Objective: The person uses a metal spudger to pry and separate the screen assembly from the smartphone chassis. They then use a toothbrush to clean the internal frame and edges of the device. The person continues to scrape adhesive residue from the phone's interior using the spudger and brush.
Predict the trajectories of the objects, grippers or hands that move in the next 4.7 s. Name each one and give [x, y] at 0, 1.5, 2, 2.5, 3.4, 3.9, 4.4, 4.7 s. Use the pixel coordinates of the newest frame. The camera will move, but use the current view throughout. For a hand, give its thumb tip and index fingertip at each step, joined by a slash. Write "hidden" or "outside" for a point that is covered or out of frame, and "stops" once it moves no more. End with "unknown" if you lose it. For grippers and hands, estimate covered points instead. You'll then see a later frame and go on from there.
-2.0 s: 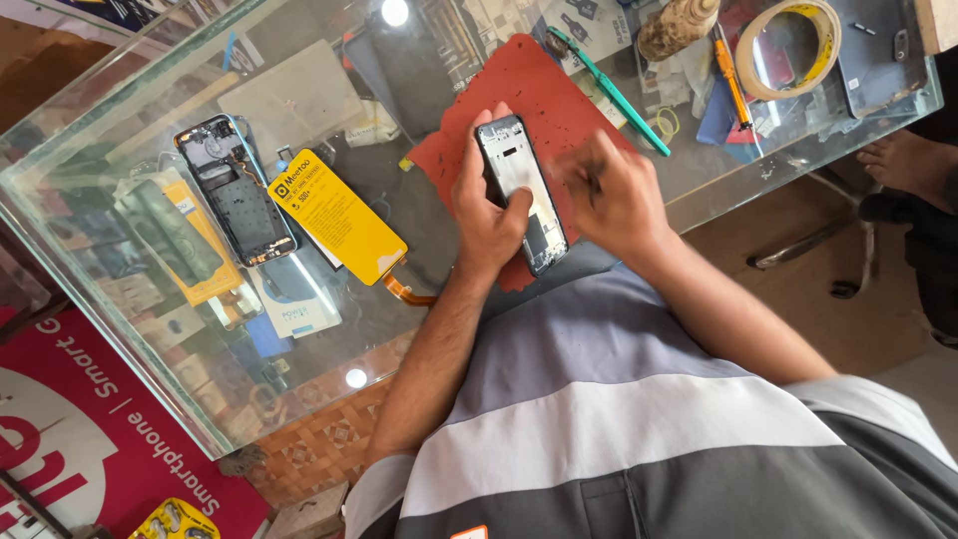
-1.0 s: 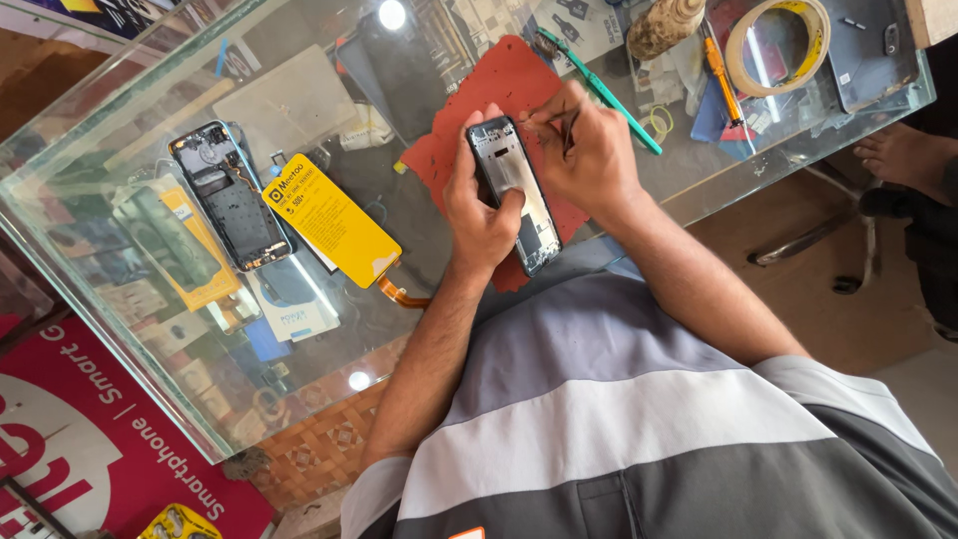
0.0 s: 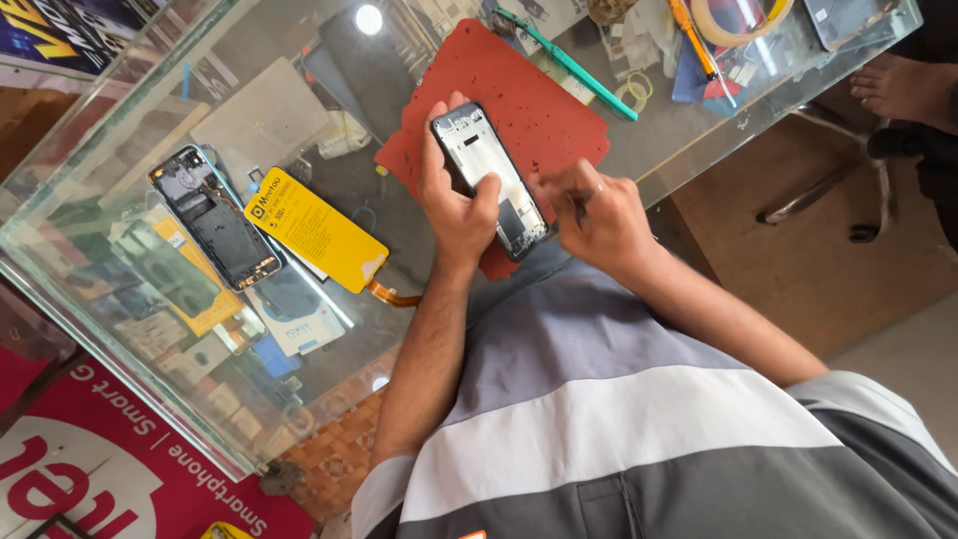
thin metal tweezer-like spudger: [575, 202] [582, 214] [533, 122] [525, 116] [572, 194] [596, 236] [650, 104] [653, 76]
left hand: [485, 177]/[444, 106] [488, 182]/[442, 111] [490, 181]/[446, 109] [489, 181]/[444, 109] [486, 179]/[442, 107] [485, 179]/[441, 105] [485, 179]/[434, 109] [474, 168]/[425, 112]
right hand: [558, 196]/[561, 190] [560, 200]/[565, 198] [505, 109]/[512, 113] [499, 104]/[505, 108] [540, 173]/[558, 174] [573, 230]/[582, 232] [645, 115]/[658, 103] [655, 95]/[676, 66]

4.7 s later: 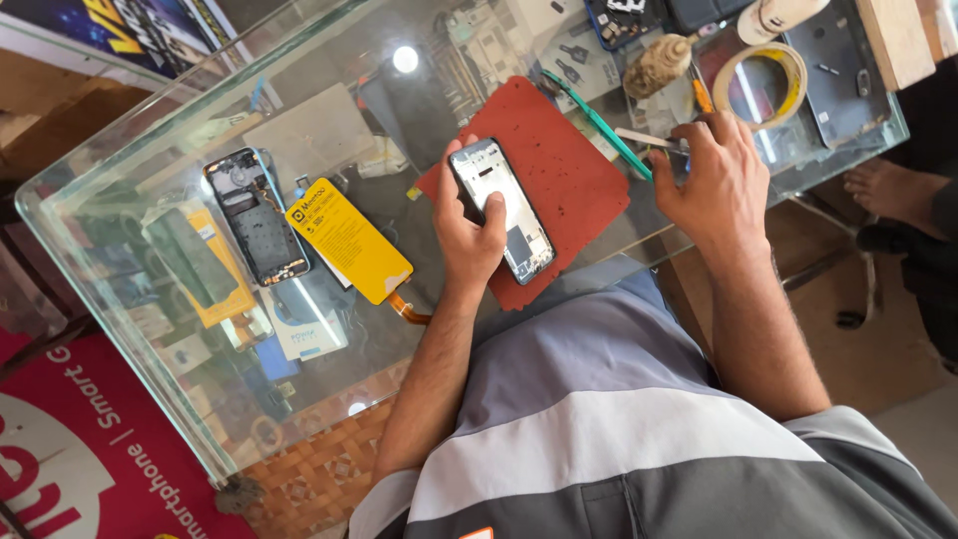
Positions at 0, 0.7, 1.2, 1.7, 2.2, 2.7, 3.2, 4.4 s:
smartphone chassis with silver inner plate: [503, 210] [480, 223] [491, 238] stops
thin metal tweezer-like spudger: [659, 142] [605, 195] [596, 203] [590, 206] [592, 207] [586, 214] stops
left hand: [494, 196]/[458, 141] [497, 225]/[435, 197] [511, 243]/[478, 204] [510, 240]/[476, 202] [510, 238]/[476, 201] [508, 237]/[475, 199] stops
right hand: [659, 159]/[679, 137] [585, 196]/[594, 180] [568, 198]/[562, 188] [558, 196]/[552, 186] [560, 193]/[560, 192] [548, 195]/[559, 198] [547, 197]/[554, 195] [542, 190]/[554, 193]

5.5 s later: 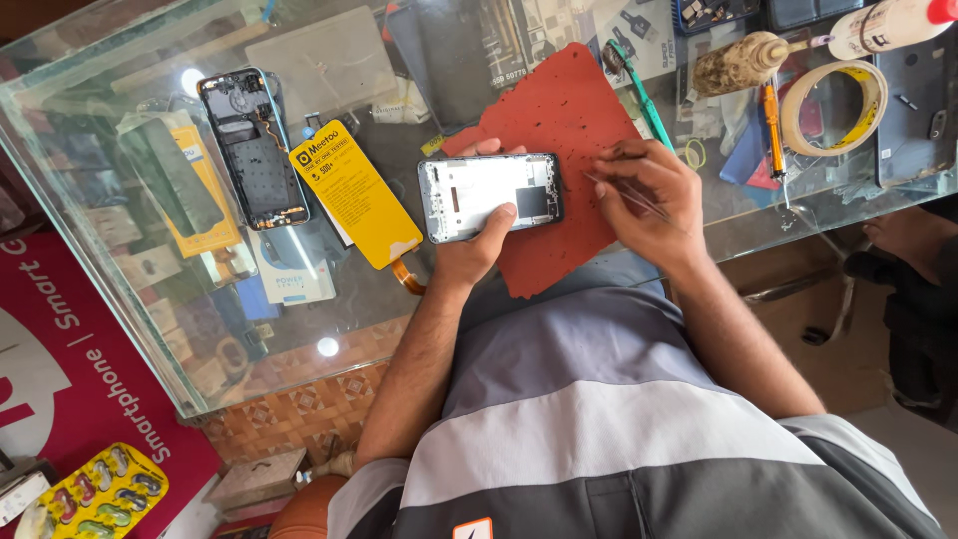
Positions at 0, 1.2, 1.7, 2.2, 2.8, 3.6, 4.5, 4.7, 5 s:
smartphone chassis with silver inner plate: [491, 196] [519, 245] [596, 267] [550, 274] [556, 279] [556, 280] [547, 280] [535, 270] [537, 274]
thin metal tweezer-like spudger: [627, 195] [682, 229] [735, 225] [687, 206] [642, 259] [649, 273] [666, 190] [622, 166] [624, 218]
left hand: [510, 204]/[491, 147] [535, 263]/[512, 206] [544, 250]/[548, 185] [564, 231]/[556, 181] [579, 248]/[572, 236] [577, 250]/[566, 242] [542, 231]/[539, 190] [535, 217]/[531, 190] [543, 222]/[541, 201]
right hand: [605, 182]/[601, 168] [616, 211]/[614, 211] [664, 195]/[664, 197] [638, 181]/[639, 194] [599, 252]/[589, 240] [598, 254]/[609, 236] [633, 172]/[639, 176] [598, 165]/[607, 165] [583, 205]/[595, 196]

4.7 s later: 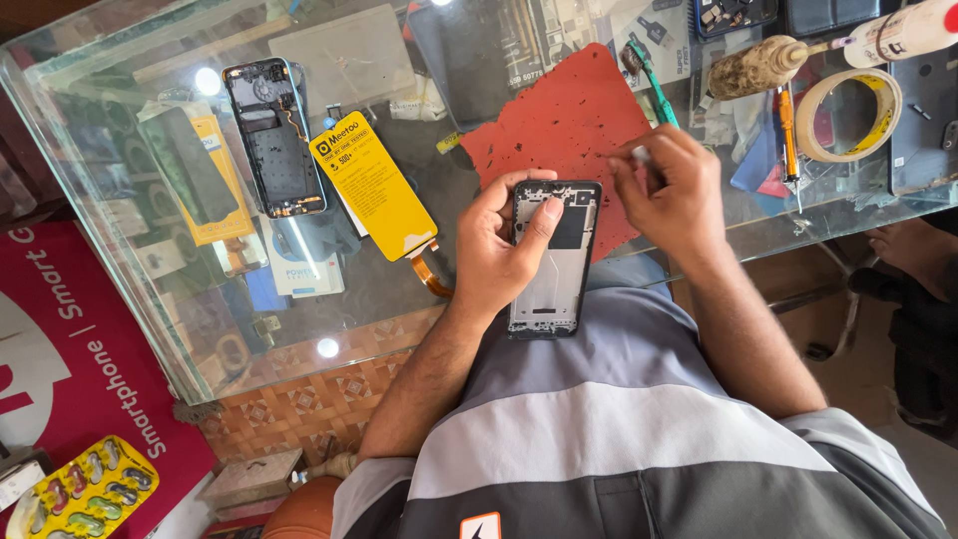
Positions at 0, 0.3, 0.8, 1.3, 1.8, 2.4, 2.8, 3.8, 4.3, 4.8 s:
smartphone chassis with silver inner plate: [552, 259] [555, 263] [554, 267] [572, 314] [573, 343] [576, 340] [585, 338] [587, 338] [587, 332] [584, 331]
thin metal tweezer-like spudger: [641, 160] [644, 208] [629, 237] [683, 270] [667, 335] [668, 334] [703, 310] [716, 266] [696, 307] [675, 311]
left hand: [555, 206]/[551, 179] [563, 211]/[561, 190] [554, 206]/[559, 187] [571, 257]/[579, 222] [581, 293]/[585, 254] [583, 284]/[591, 247] [597, 276]/[596, 256] [595, 275]/[601, 255] [593, 260]/[599, 245] [590, 265]/[598, 240]
right hand: [617, 159]/[626, 159] [604, 195]/[616, 186] [592, 199]/[600, 193] [627, 216]/[641, 207] [609, 262]/[619, 257] [606, 264]/[624, 260] [625, 280]/[630, 248] [658, 276]/[643, 257] [615, 264]/[635, 254] [622, 246]/[645, 242]

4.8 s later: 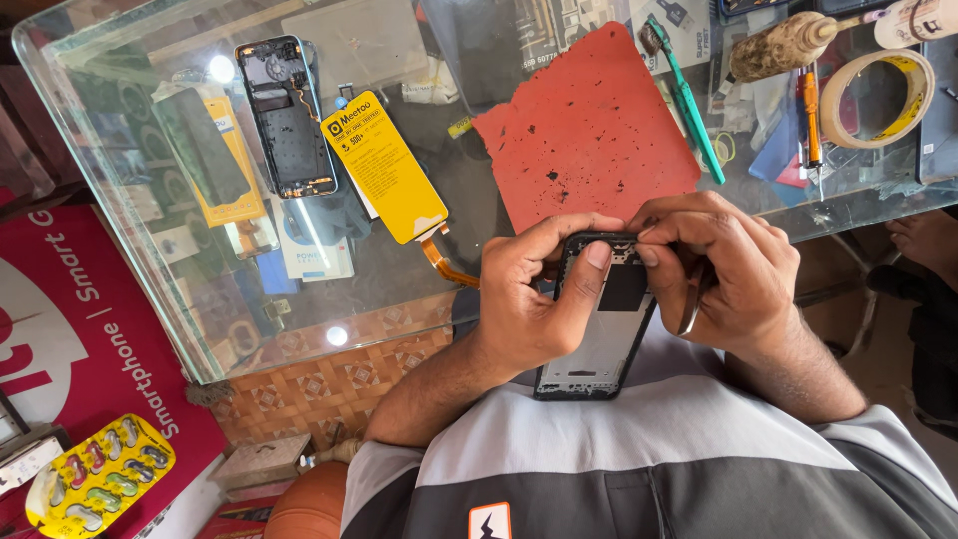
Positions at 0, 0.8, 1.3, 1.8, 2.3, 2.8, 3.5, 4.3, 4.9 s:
thin metal tweezer-like spudger: [693, 296] [696, 293] [690, 304] [706, 298] [705, 303] [744, 279] [735, 265] [730, 265] [692, 303]
left hand: [605, 248]/[614, 222] [618, 255]/[622, 227] [617, 253]/[622, 226] [615, 242]/[616, 225] [617, 248]/[621, 230] [613, 246]/[617, 235] [616, 248]/[620, 239] [619, 255]/[623, 247] [614, 251]/[619, 240]
right hand: [639, 230]/[663, 225] [655, 229]/[671, 224] [648, 231]/[667, 229] [643, 233]/[656, 230] [642, 233]/[656, 229] [663, 245]/[674, 227] [657, 247]/[661, 233] [659, 250]/[666, 241] [654, 236]/[669, 233]

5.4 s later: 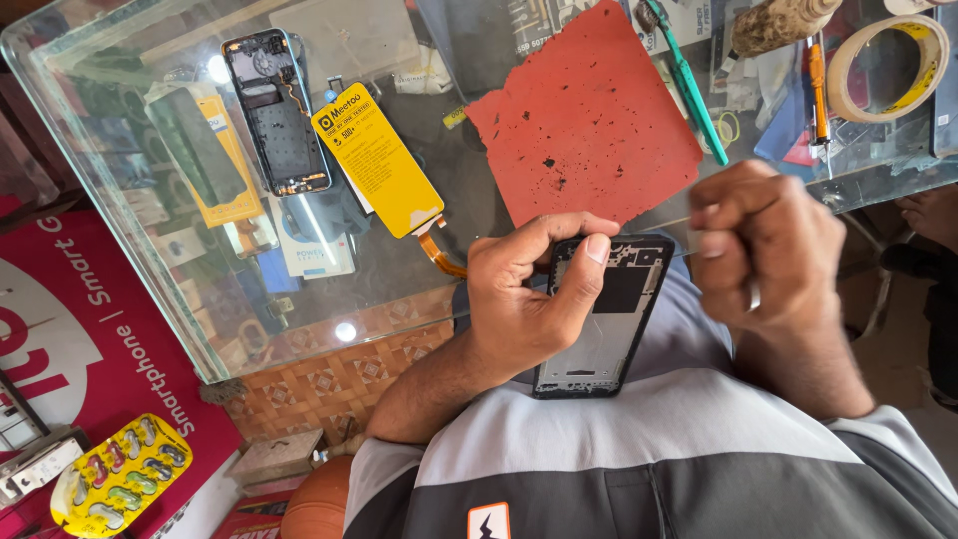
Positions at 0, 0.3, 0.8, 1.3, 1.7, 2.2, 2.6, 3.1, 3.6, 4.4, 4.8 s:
smartphone chassis with silver inner plate: [599, 316] [601, 317] [602, 320] [603, 323] [604, 321] [609, 320] [604, 317] [597, 291] [564, 175] [573, 187] [572, 188]
thin metal tweezer-like spudger: [750, 281] [791, 242] [745, 302] [689, 321] [676, 306] [826, 293] [739, 248] [745, 173] [726, 130] [613, 161] [604, 160]
left hand: [600, 240]/[606, 229] [605, 242]/[610, 231] [621, 246]/[623, 231] [639, 246]/[642, 232] [626, 243]/[628, 232] [619, 250]/[624, 234] [610, 256]/[628, 224] [597, 263]/[590, 189] [532, 156]/[498, 122] [525, 131]/[531, 150] [525, 132]/[531, 155]
right hand: [725, 206]/[731, 212] [756, 207]/[805, 218] [662, 234]/[672, 226] [664, 246]/[687, 234] [677, 233]/[716, 243] [732, 242]/[765, 201] [649, 244]/[667, 235] [706, 203]/[693, 167] [679, 139]/[678, 125] [577, 142]/[581, 133] [569, 147]/[573, 138]

